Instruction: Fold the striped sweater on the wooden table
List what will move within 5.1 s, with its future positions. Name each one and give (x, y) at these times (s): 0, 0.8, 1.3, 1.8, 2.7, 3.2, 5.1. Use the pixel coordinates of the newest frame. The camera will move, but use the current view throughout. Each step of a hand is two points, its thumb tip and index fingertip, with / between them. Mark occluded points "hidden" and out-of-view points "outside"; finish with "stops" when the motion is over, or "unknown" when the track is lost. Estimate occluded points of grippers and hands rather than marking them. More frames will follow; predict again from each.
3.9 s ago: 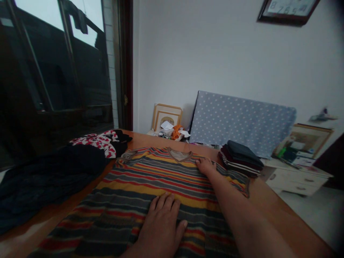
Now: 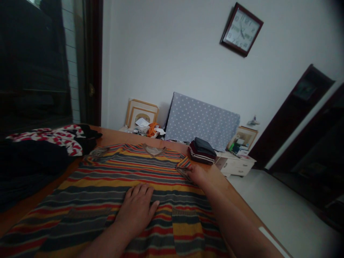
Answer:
multicolored striped sweater: (143, 183) (143, 184) (143, 185) (143, 187) (143, 187) (143, 187) (144, 194)
left hand: (157, 201)/(155, 191) (157, 201)/(155, 192) (157, 202)/(155, 191) (157, 201)/(154, 192) (154, 202)/(149, 192) (126, 196)/(123, 192) (93, 149)/(89, 146)
right hand: (188, 172)/(189, 173) (188, 162)/(185, 161) unknown

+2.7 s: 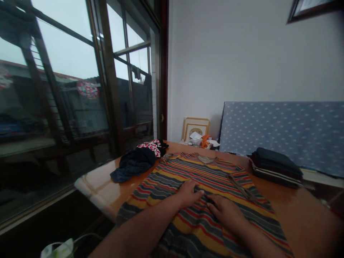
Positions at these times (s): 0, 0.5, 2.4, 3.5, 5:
multicolored striped sweater: (196, 186) (196, 186) (198, 193) (198, 191) (201, 186)
left hand: (204, 193)/(200, 187) (183, 182)/(182, 180) (165, 152)/(164, 150) (175, 154)/(171, 157) (188, 162)/(186, 159)

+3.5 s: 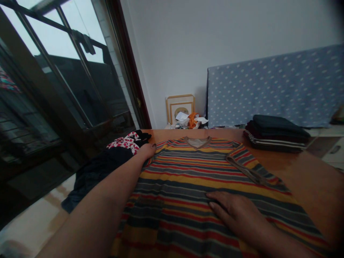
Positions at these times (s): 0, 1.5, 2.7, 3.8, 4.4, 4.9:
multicolored striped sweater: (195, 183) (198, 179) (193, 190) stops
left hand: (158, 146)/(154, 151) (176, 153)/(174, 149) (139, 164)/(144, 166) (139, 219)/(140, 195) (134, 226)/(136, 198) (134, 225)/(137, 198)
right hand: (214, 205)/(206, 196) (214, 205)/(206, 196) (214, 207)/(206, 198) outside/(308, 253) outside outside

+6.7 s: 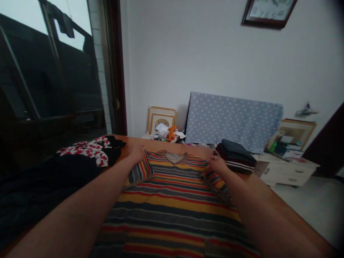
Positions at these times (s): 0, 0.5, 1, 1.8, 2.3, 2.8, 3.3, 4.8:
multicolored striped sweater: (171, 195) (170, 198) (172, 198) outside outside outside outside outside
left hand: (147, 152)/(145, 146) (153, 157)/(148, 149) unknown

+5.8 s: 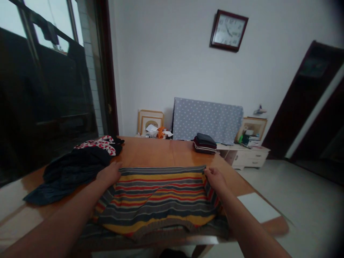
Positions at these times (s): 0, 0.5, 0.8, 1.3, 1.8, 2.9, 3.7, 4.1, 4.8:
multicolored striped sweater: (161, 196) (161, 194) (169, 188) (170, 188) (171, 186) (167, 189) (167, 195) stops
left hand: (118, 172)/(122, 163) (125, 170)/(122, 171) (131, 164)/(130, 164) (146, 168)/(142, 164) (145, 168)/(140, 162) (145, 211)/(142, 195) (91, 203)/(94, 201) (99, 211)/(97, 214) (117, 213)/(115, 214)
right hand: (206, 170)/(207, 172) (202, 171)/(202, 173) (211, 163)/(211, 169) (200, 169)/(204, 165) (201, 170)/(205, 166) (198, 209)/(198, 196) (199, 210)/(198, 197) (199, 210)/(198, 198) (203, 209)/(200, 198)

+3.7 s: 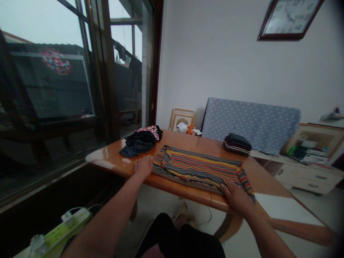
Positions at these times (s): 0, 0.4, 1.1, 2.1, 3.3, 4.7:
left hand: (153, 159)/(152, 160) (156, 165)/(155, 167) (169, 166)/(166, 168) (176, 182)/(179, 180) (174, 184)/(177, 183) (183, 178)/(185, 174)
right hand: (224, 188)/(223, 181) (224, 188)/(224, 181) (228, 184)/(226, 179) (194, 189)/(192, 184) (188, 182)/(187, 180) (198, 189)/(195, 183)

